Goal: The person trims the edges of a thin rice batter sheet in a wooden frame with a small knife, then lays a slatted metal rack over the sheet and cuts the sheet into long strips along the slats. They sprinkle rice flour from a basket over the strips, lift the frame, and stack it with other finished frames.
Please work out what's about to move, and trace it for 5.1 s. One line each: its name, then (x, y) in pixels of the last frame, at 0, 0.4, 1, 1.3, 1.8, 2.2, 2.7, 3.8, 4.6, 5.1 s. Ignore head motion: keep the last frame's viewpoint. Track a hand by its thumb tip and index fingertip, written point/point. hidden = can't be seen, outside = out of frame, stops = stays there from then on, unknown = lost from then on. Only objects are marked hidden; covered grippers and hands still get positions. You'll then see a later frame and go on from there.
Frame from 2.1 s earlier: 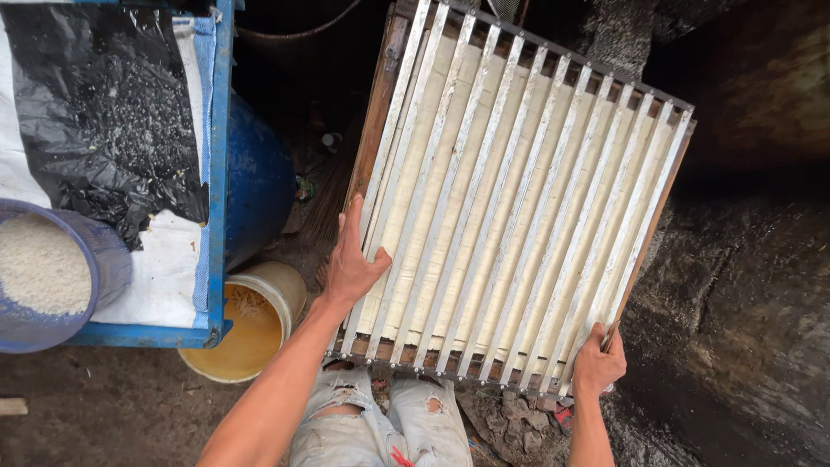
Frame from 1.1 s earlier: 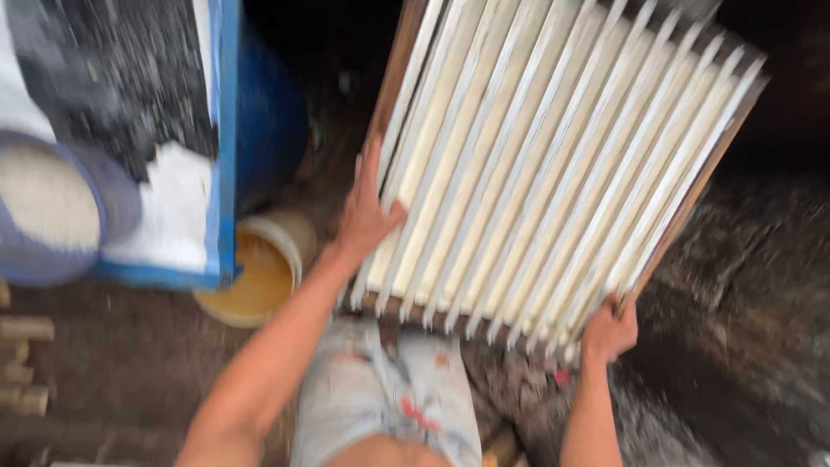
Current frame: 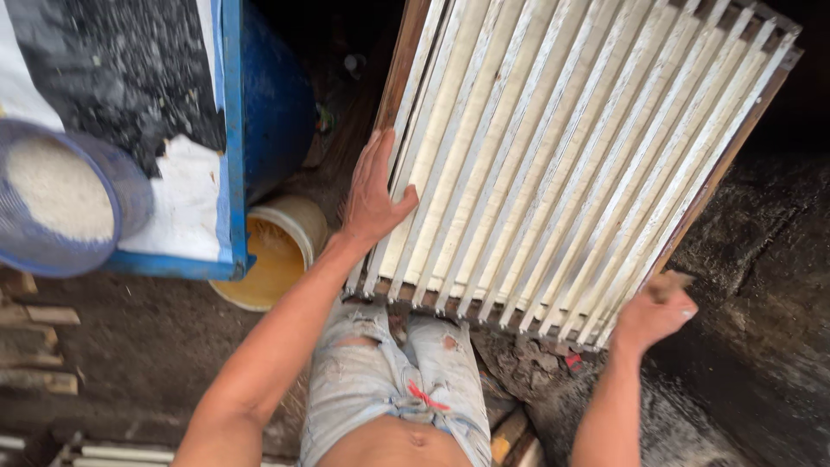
slatted metal rack: (551, 149) (561, 143) (564, 146) (561, 149) (569, 149) (551, 151) (563, 149) (545, 145) (550, 141) (540, 156)
small wooden-handled knife: (667, 284) (575, 189) outside (423, 225) (542, 2) (430, 280) (561, 10) (580, 54) (620, 36) (491, 365)
left hand: (408, 186)/(389, 130) (420, 148)/(400, 82) (413, 138)/(402, 95) (413, 141)/(404, 99) (414, 145)/(406, 97) (413, 153)/(404, 102) (433, 168)/(403, 92) (478, 168)/(472, 114) (484, 171)/(468, 107) (484, 175)/(468, 108)
right hand: (660, 272)/(646, 277) (614, 181)/(561, 158) outside (423, 220)/(421, 214) outside (429, 268)/(425, 264) outside (573, 24)/(562, 26) (615, 14)/(603, 23) (491, 338)/(480, 327)

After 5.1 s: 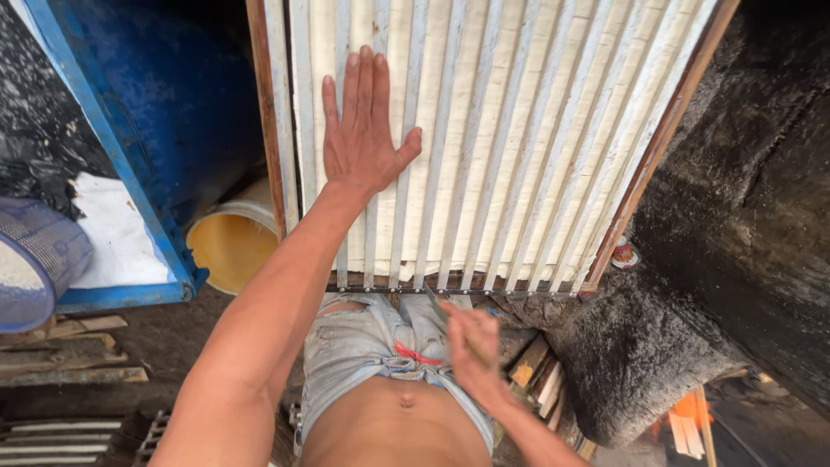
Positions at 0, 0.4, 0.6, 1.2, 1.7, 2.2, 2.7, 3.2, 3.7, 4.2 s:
slatted metal rack: (473, 97) (483, 83) (474, 83) (467, 90) (469, 84) (464, 96) (460, 92) (456, 96) stops
small wooden-handled knife: (460, 331) outside outside (557, 193) outside (553, 239) (580, 142) (616, 17) (562, 314) (637, 9)
left hand: (417, 133)/(375, 59) (428, 144)/(369, 53) (434, 155)/(369, 57) (439, 151)/(384, 59) (483, 132)/(454, 64) (500, 145)/(477, 66) (490, 148)/(466, 70) stops
right hand: (457, 304)/(447, 293) outside outside (557, 188)/(545, 167) outside (555, 232)/(539, 217) unknown

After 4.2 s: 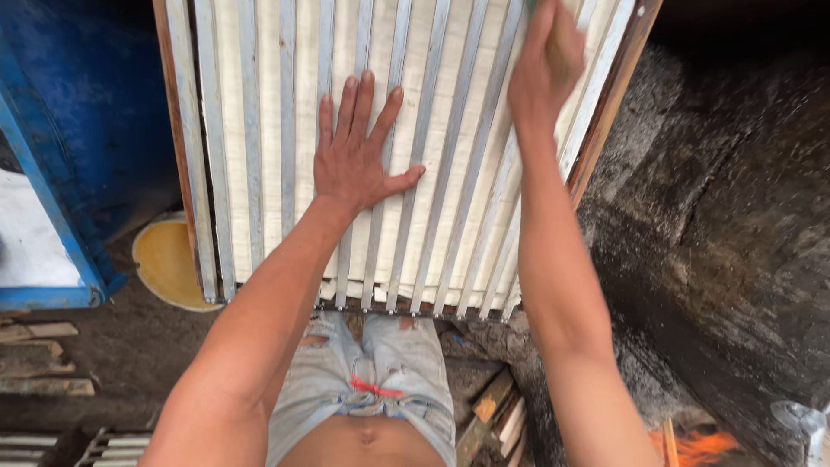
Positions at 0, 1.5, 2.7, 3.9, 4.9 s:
slatted metal rack: (383, 117) (396, 135) (387, 100) (392, 96) (366, 114)
small wooden-handled knife: (552, 45) (523, 188) (625, 54) hidden hidden
left hand: (421, 170)/(396, 89) (377, 142)/(371, 90) (376, 147)/(373, 94) (366, 145)/(361, 90) (249, 151)/(192, 103)
right hand: (544, 22)/(530, 32) (523, 170)/(511, 157) (604, 19)/(593, 36) unknown

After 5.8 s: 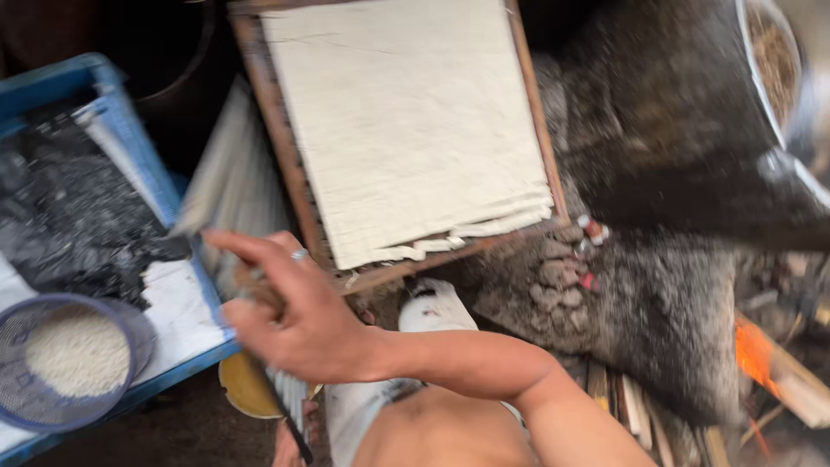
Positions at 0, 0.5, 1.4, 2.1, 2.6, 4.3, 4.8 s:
slatted metal rack: (246, 233) (278, 213) stops
small wooden-handled knife: (257, 285) (191, 239) (184, 258) stops
purple basket of rice flour: (75, 359) (75, 359) (353, 249) (450, 95) (415, 125) hidden hidden
left hand: (310, 388)/(312, 394) (299, 274)/(313, 271) (319, 302)/(314, 291) (304, 331)/(309, 319) (316, 456)/(322, 453) (366, 435)/(361, 428) (351, 441)/(345, 435)
right hand: (234, 320)/(220, 261) (178, 287)/(188, 245) (399, 225)/(384, 166) (509, 73)/(497, 20) (472, 71)/(448, 47) unknown

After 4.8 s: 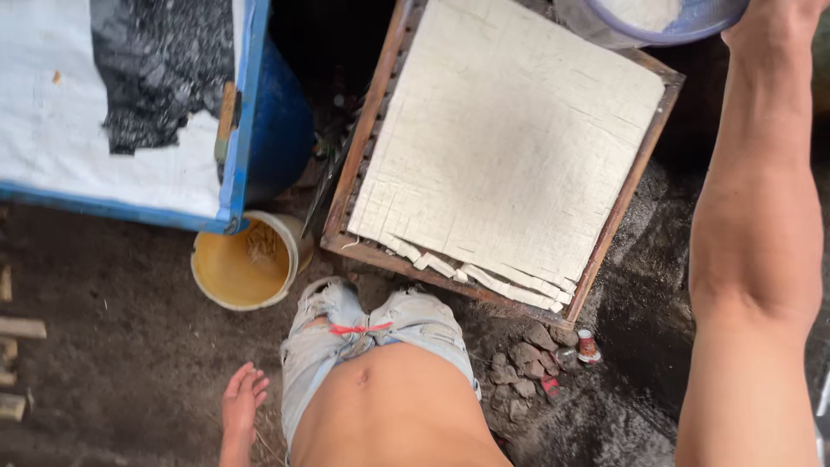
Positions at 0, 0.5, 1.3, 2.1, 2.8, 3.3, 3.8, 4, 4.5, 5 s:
purple basket of rice flour: hidden outside (85, 138) (114, 151) (114, 151) (114, 151) hidden hidden hidden hidden
wooden frame with rice sheet: (506, 156) (506, 156) (506, 156) (502, 151) (528, 195) (212, 289) outside outside outside outside
left hand: (254, 368)/(254, 358) (238, 374)/(240, 368) (273, 297)/(273, 282) (346, 162)/(337, 190) (357, 196)/(353, 212) (203, 404)/(223, 393) outside outside outside outside

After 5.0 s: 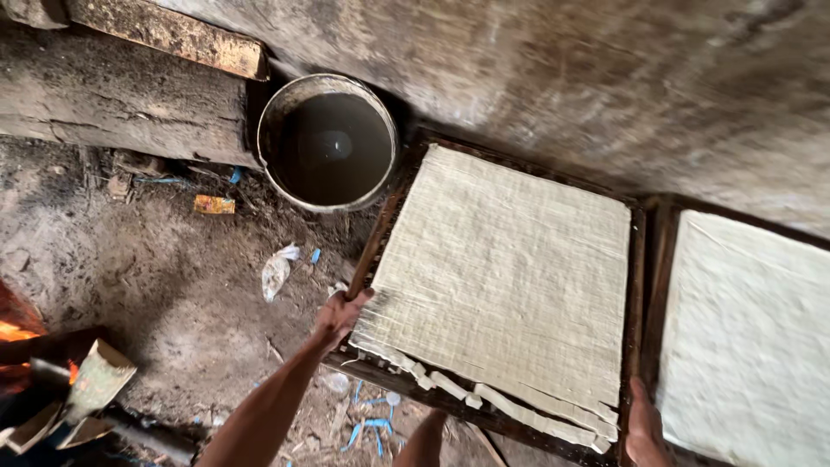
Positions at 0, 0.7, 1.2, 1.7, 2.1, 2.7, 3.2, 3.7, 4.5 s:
wooden frame with rice sheet: (499, 292) (493, 263) (496, 247) (475, 249) (793, 289) stops
left hand: (375, 289)/(360, 307) (379, 275)/(360, 282) (387, 256)/(373, 267) (385, 257)/(366, 266) (509, 395)/(484, 367) outside outside outside outside
right hand: (634, 372)/(636, 392) (601, 331)/(608, 354) (577, 312)/(591, 326) unknown

